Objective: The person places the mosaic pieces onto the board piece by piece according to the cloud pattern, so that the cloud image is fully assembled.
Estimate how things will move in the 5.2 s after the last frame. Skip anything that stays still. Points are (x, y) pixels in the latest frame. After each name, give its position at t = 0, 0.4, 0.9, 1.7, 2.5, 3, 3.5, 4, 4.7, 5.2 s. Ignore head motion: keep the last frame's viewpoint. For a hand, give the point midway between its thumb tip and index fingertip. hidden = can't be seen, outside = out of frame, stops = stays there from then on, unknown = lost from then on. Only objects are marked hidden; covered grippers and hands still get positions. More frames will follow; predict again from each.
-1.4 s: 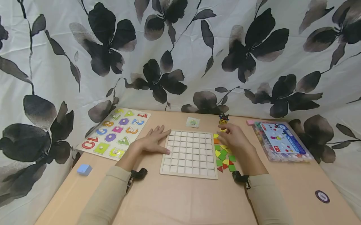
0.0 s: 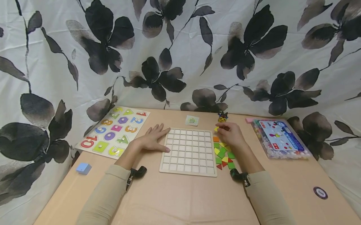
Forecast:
yellow mosaic piece: (217, 129) (212, 128) (202, 129) (188, 130) (181, 137) stops
right hand: (216, 128) (211, 127) (201, 129) (185, 128) (181, 136) (181, 137) (182, 135) (191, 129) (214, 124) (214, 132)

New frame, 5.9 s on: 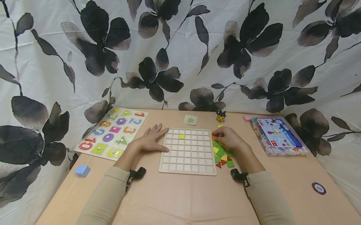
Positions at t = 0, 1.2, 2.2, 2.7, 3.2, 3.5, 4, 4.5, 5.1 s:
orange square mosaic piece: (214, 138) (214, 131) (188, 125) (188, 132) (188, 136) stops
right hand: (212, 137) (213, 129) (188, 126) (188, 132) (188, 136) (188, 137) (188, 135) (189, 128) (201, 121)

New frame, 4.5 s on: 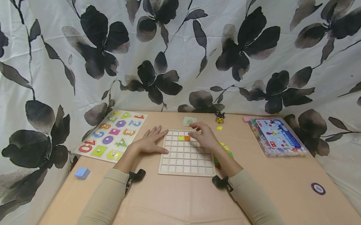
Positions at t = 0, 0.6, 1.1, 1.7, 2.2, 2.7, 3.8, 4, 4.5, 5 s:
yellow mosaic piece: (219, 128) (219, 128) (219, 128) (220, 128) (222, 131) (222, 133) (217, 130) (213, 130) (200, 131) (195, 135)
right hand: (188, 130) (200, 122) (211, 120) (218, 126) (219, 131) (220, 134) (216, 130) (212, 129) (199, 129) (194, 134)

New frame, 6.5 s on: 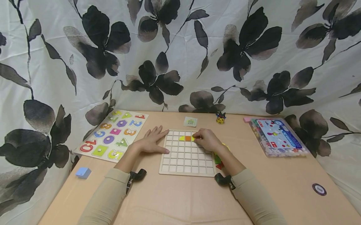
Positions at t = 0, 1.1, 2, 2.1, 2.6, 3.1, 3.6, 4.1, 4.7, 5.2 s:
yellow mosaic piece: (224, 144) (224, 144) (224, 144) (224, 144) (221, 144) (221, 143) (218, 135) (211, 131) (197, 133) (188, 138)
right hand: (192, 139) (201, 129) (219, 138) (219, 140) (220, 145) (220, 145) (217, 135) (208, 131) (195, 133) (188, 138)

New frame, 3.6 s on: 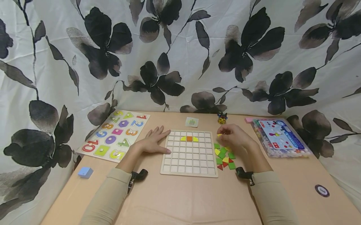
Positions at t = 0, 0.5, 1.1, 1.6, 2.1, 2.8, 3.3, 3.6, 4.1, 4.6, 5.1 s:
yellow mosaic piece: (220, 136) (212, 132) (198, 134) (190, 138) (185, 140) (181, 140) (176, 140) (176, 142) stops
right hand: (218, 136) (210, 132) (197, 134) (189, 138) (185, 140) (178, 140) (175, 140) (174, 143) (175, 146) (175, 146) (178, 138)

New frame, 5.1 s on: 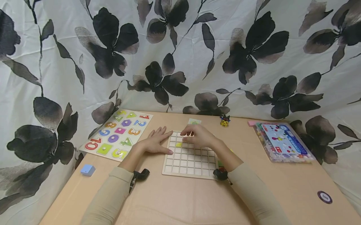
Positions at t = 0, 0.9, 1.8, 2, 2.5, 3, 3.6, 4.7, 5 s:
green square mosaic piece: (219, 149) (219, 149) (218, 147) (218, 147) (218, 147) (219, 146) (211, 135) (190, 136) (186, 141)
right hand: (181, 139) (208, 136) (217, 146) (216, 147) (217, 147) (217, 144) (211, 135) (191, 137) (186, 142)

